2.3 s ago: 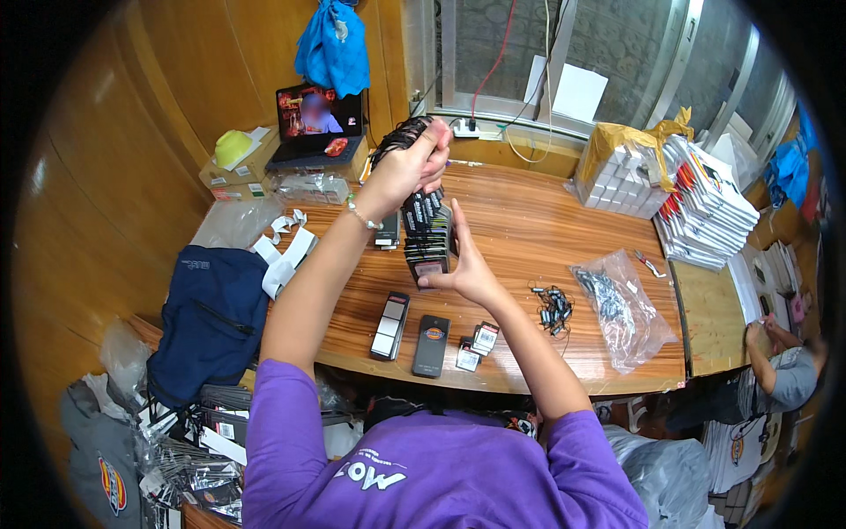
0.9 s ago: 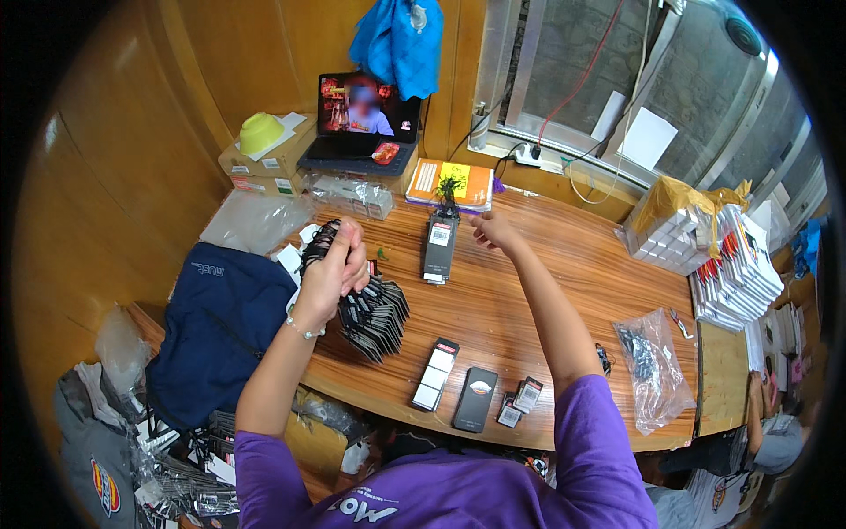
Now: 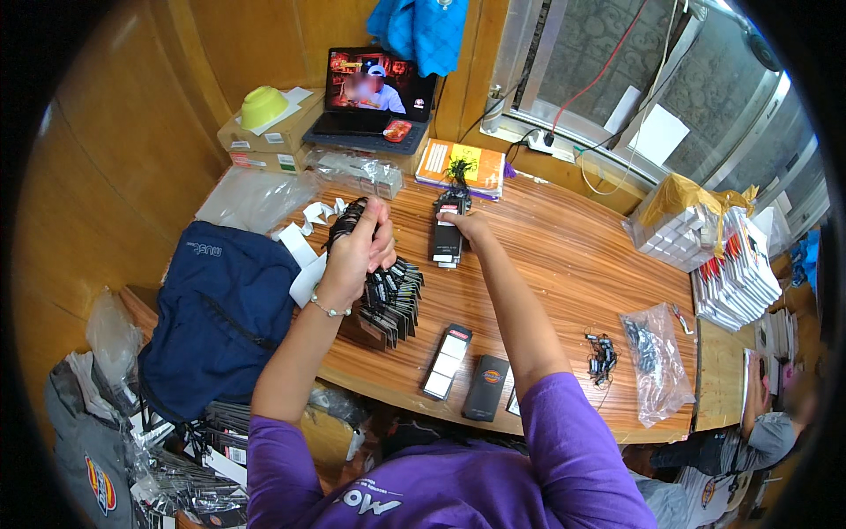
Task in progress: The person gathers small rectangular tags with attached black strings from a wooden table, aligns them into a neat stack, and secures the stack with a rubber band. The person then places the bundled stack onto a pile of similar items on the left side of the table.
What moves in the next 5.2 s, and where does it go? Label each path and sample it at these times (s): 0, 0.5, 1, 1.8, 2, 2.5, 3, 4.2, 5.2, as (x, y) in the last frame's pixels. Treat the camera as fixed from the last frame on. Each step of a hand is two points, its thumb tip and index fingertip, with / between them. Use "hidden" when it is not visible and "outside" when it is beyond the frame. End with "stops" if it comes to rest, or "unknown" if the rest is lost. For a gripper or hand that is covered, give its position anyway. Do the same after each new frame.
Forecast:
large bundle of black stringed tags: (386, 291) (379, 300) (383, 300) (380, 305) (381, 306) (423, 298) (452, 269) (428, 238) (431, 229)
small stack of black stringed tags: (448, 235) (445, 234) (448, 232) (429, 216) (457, 205) (442, 115) (379, 94) (475, 130) (474, 260)
left hand: (371, 197)/(385, 221) (363, 204)/(376, 231) (364, 205)/(377, 233) (357, 204)/(375, 232) (370, 199)/(385, 225) (448, 199)/(450, 227) (438, 175)/(455, 148) (348, 123)/(397, 132) (527, 53)/(451, 115)
right hand: (439, 217)/(447, 219) (428, 216)/(437, 215) (430, 217)/(446, 211) (442, 238)/(432, 201) (487, 201)/(455, 175) (493, 100)/(421, 92) (470, 75)/(372, 70) (555, 151)/(465, 99) (432, 279)/(515, 175)

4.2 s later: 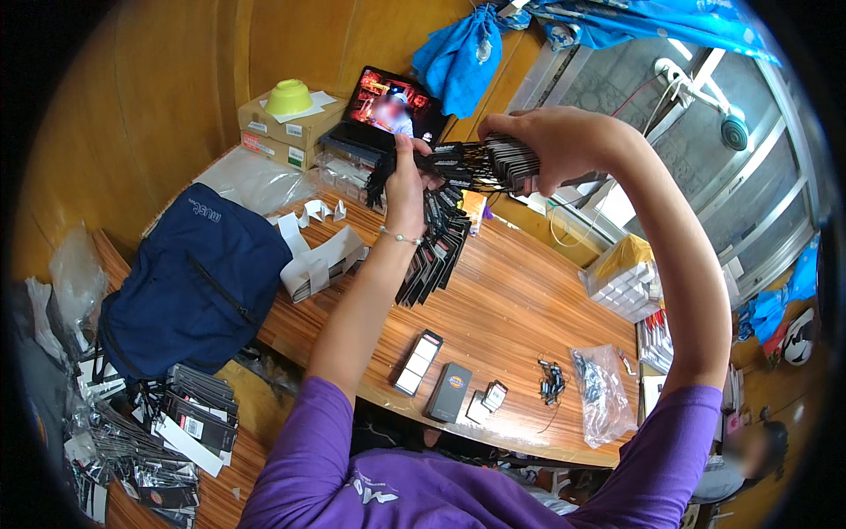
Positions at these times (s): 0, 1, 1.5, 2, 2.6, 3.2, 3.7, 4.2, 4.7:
large bundle of black stringed tags: (434, 241) (449, 228) (471, 268) (490, 309) (494, 299) (505, 301) (494, 294) (491, 310) (486, 317)
small stack of black stringed tags: (500, 163) (472, 250) hidden hidden hidden hidden hidden hidden hidden
left hand: (397, 133)/(427, 152) (549, 120)/(483, 148) (556, 179)/(498, 194) (565, 211)/(519, 236) (539, 227)/(573, 214) (540, 240)/(583, 215) (558, 241)/(564, 227) (584, 256)/(572, 235) (556, 259)/(570, 236)
right hand: (547, 189)/(493, 140) (431, 274)/(512, 204) (512, 231)/(533, 182) (502, 259)/(541, 200) (525, 234)/(529, 203) (527, 239)/(518, 224) (529, 250)/(518, 229) (551, 245)/(535, 217) (516, 257)/(497, 227)

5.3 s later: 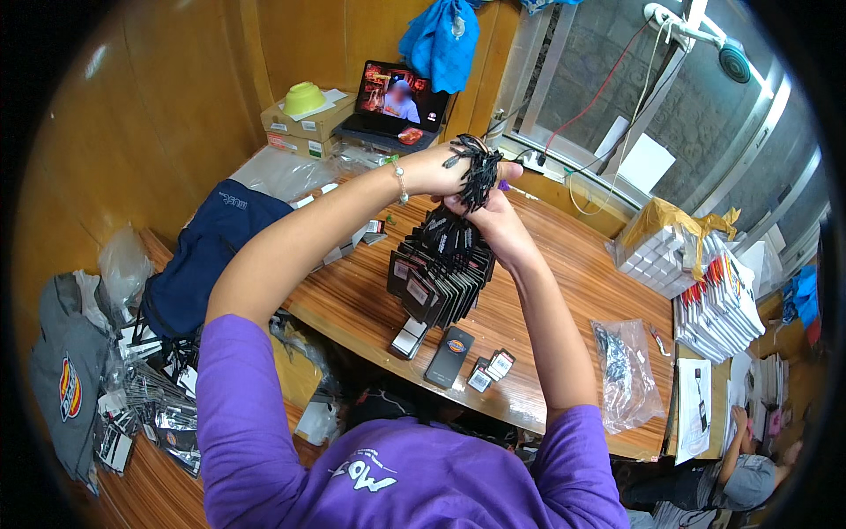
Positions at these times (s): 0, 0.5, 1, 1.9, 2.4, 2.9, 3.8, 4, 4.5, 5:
large bundle of black stringed tags: (443, 258) (445, 257) (459, 241) (449, 252) (463, 255) (472, 252) (424, 262) (407, 264) (382, 276) (331, 298)
left hand: (517, 174)/(467, 193) (521, 145)/(492, 166) (538, 159)/(526, 169) (519, 131)/(536, 125) (439, 130)/(463, 149) (494, 216)/(473, 192) (435, 196)/(436, 204) (426, 197)/(429, 211) (383, 187)/(379, 213) (316, 210)/(312, 239)
right hand: (456, 194)/(447, 200) (461, 190)/(449, 206) (466, 170)/(467, 175) (450, 165)/(444, 189) (464, 167)/(473, 202) (474, 149)/(477, 192) (396, 160)/(426, 194) (385, 156)/(411, 191) (360, 145)/(375, 187) (335, 163)/(336, 184)

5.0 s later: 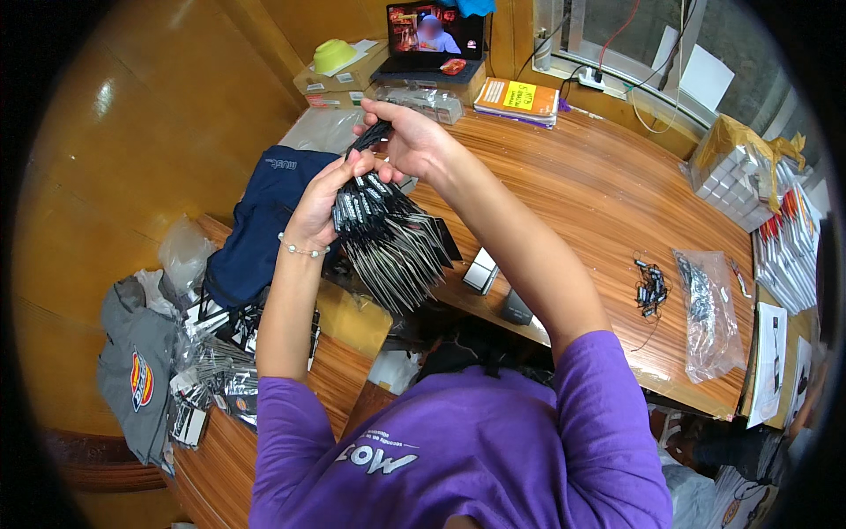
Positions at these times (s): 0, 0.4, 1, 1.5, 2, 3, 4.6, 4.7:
large bundle of black stringed tags: (387, 235) (348, 225) (260, 151) (245, 181) (314, 211) (408, 196) (417, 211) (418, 211)
left hand: (354, 145)/(355, 175) (282, 151)/(296, 168) (214, 77)/(224, 87) (178, 123)/(189, 126) (232, 174)/(258, 188) (380, 137)/(394, 153) (405, 147)/(423, 146) (407, 149)/(425, 149)
right hand: (369, 98)/(375, 118) (449, 139)/(435, 144) outside (666, 500)/(675, 492) (481, 175)/(479, 175) (416, 132)/(419, 119) (411, 143)/(411, 128) (411, 144)/(410, 129)

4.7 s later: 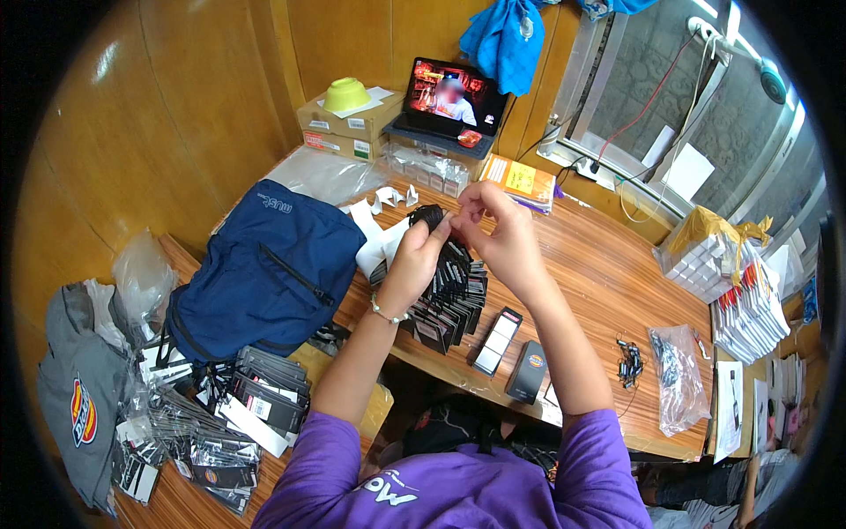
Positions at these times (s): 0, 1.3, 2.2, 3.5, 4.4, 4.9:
large bundle of black stringed tags: (447, 288) (447, 291) (459, 279) (508, 282) (519, 277) (530, 293)
thin rubber band: (453, 218) (468, 240) (483, 239) (537, 219) (557, 211) (573, 228)
left hand: (446, 221)/(460, 223) (452, 217)/(456, 230) (476, 213)/(467, 226) (525, 205)/(513, 226) (529, 197)/(531, 201) (553, 207)/(552, 205)
right hand: (461, 219)/(467, 204) (485, 240)/(464, 232) (486, 267)/(491, 244) (543, 247)/(544, 229) (585, 227)/(574, 210) (564, 246)/(572, 214)

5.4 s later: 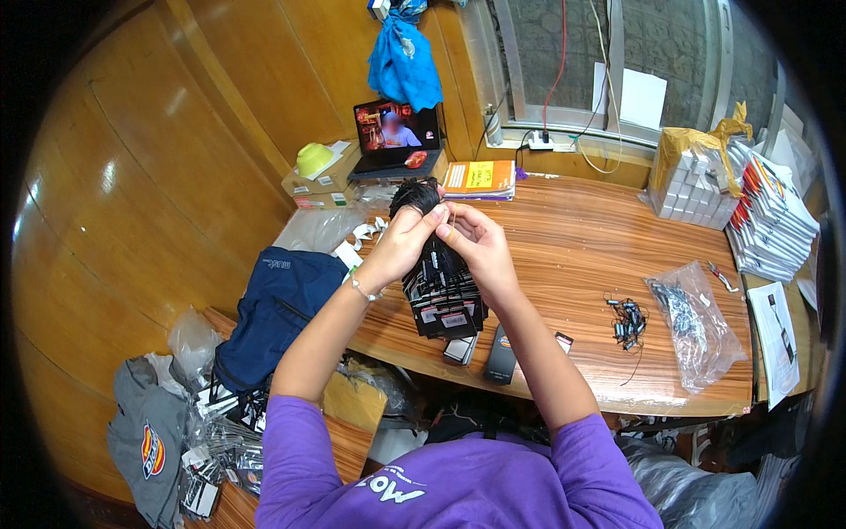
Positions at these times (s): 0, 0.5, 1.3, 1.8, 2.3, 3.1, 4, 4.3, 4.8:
large bundle of black stringed tags: (440, 280) (434, 270) (493, 228) (550, 249) (551, 255) (549, 258) (539, 279) stops
thin rubber band: (448, 217) (439, 197) (494, 152) (554, 196) (555, 199) (548, 217) (540, 234) stops
left hand: (440, 205)/(452, 209) (447, 187)/(432, 209) (465, 119)/(478, 127) (514, 178)/(524, 178) (548, 206)/(552, 204) (539, 232)/(532, 224) (551, 248)/(527, 240) stops
right hand: (441, 227)/(437, 207) (426, 205)/(416, 204) (489, 161)/(483, 170) (550, 206)/(550, 213) (554, 207)/(548, 209) (552, 218)/(545, 221) (554, 229)/(547, 222) (558, 226)/(550, 218) (556, 217)/(550, 215)

